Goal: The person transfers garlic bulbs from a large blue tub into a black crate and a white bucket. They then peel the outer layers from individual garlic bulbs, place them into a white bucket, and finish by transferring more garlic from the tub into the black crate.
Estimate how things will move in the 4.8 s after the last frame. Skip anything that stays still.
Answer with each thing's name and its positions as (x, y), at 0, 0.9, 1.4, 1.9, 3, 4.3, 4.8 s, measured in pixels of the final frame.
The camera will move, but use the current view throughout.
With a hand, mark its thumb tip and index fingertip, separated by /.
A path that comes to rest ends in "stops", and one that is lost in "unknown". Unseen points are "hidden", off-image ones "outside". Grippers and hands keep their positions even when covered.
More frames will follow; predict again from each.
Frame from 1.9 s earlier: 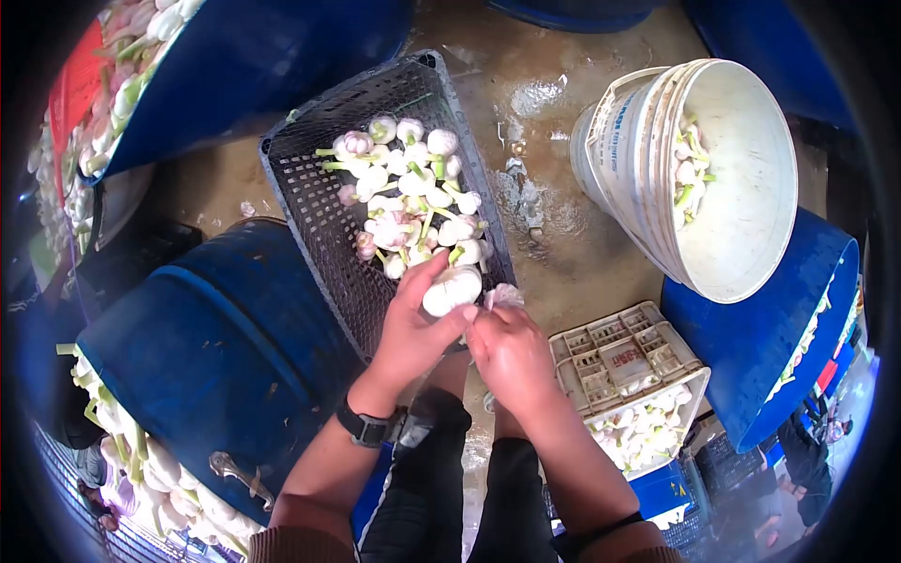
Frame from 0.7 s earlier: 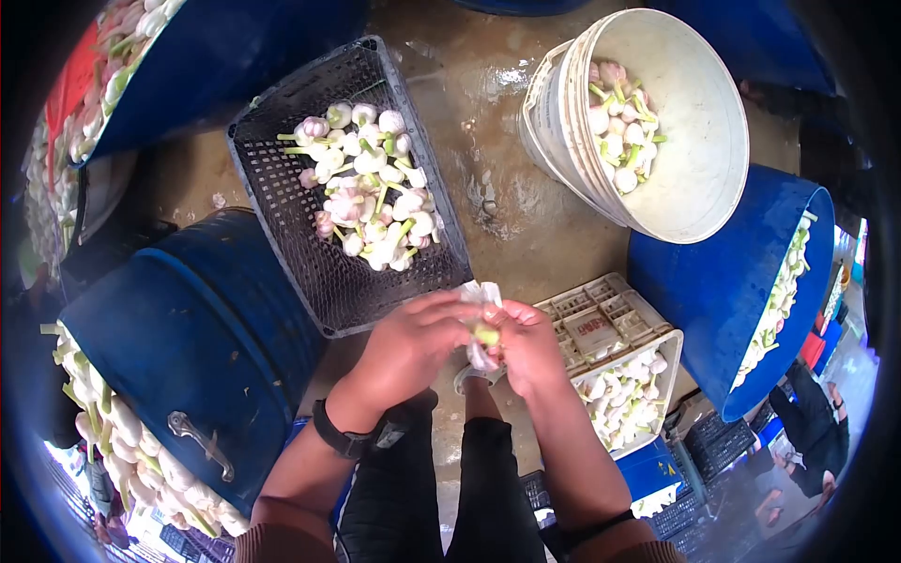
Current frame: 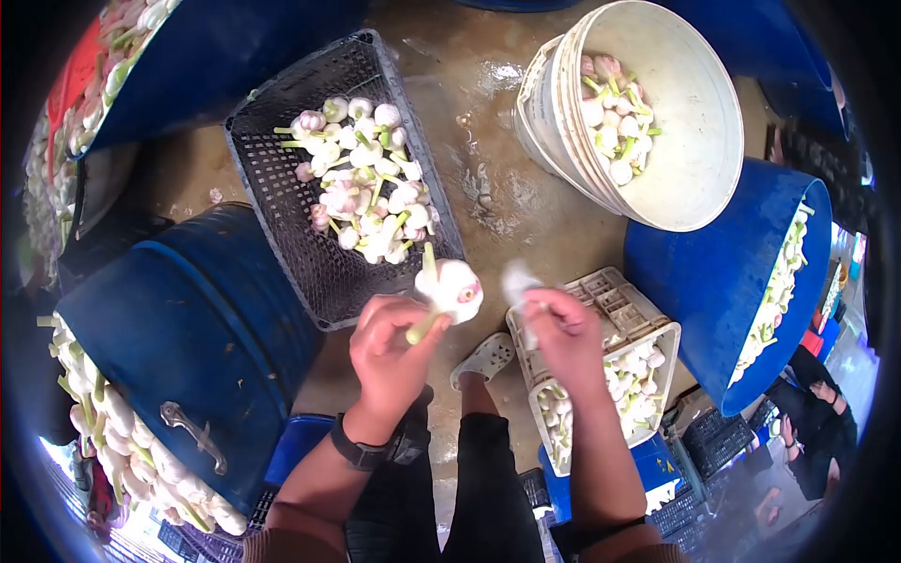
white garlic bulb with green stem: (452, 290) (440, 298) (437, 300) (435, 304) (391, 248) hidden hidden
papery garlic skins: (518, 283) (490, 281) (509, 293) (486, 282) (518, 269) (495, 214) (495, 214)
left hand: (440, 322)/(426, 318) (455, 337)/(441, 344) (405, 310)/(394, 317) (414, 318)/(398, 327) (367, 247)/(367, 249) (378, 204)/(374, 156) (379, 277)/(364, 251)
right hand: (531, 307)/(529, 296) (474, 322)/(481, 309) (520, 308)/(522, 304) (467, 317)/(477, 314) (501, 280)/(512, 271) (586, 111)/(568, 85) (619, 90)/(650, 61)

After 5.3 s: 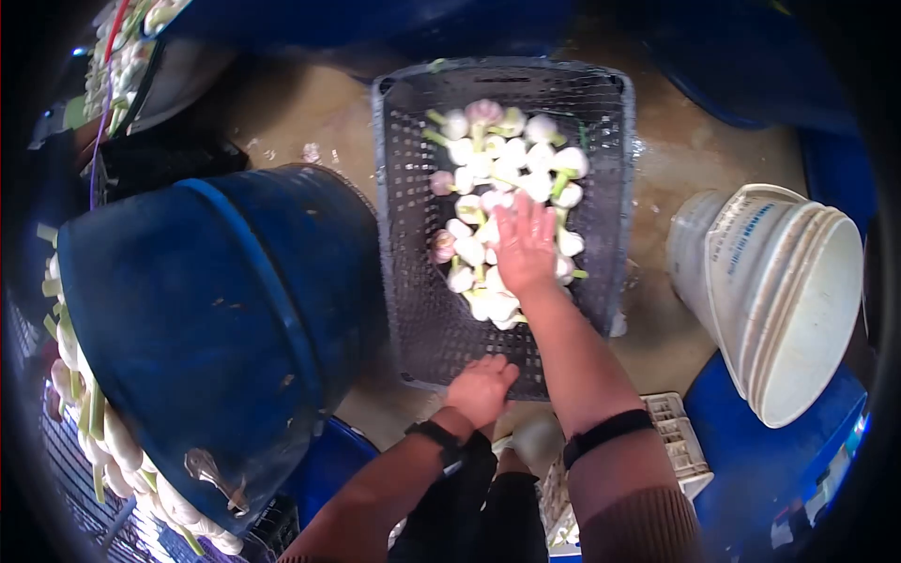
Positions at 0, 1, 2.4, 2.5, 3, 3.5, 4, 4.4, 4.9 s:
black perforated plastic crate: (504, 228) (509, 332) (490, 530) (492, 526) outside stops
left hand: (508, 402)/(509, 378) (494, 447)/(490, 434) (476, 562)/(482, 557) (474, 562)/(481, 556) outside outside outside outside outside
right hand: (492, 246)/(500, 206) outside (490, 555)/(487, 551) (485, 548)/(482, 545) outside outside outside outside outside

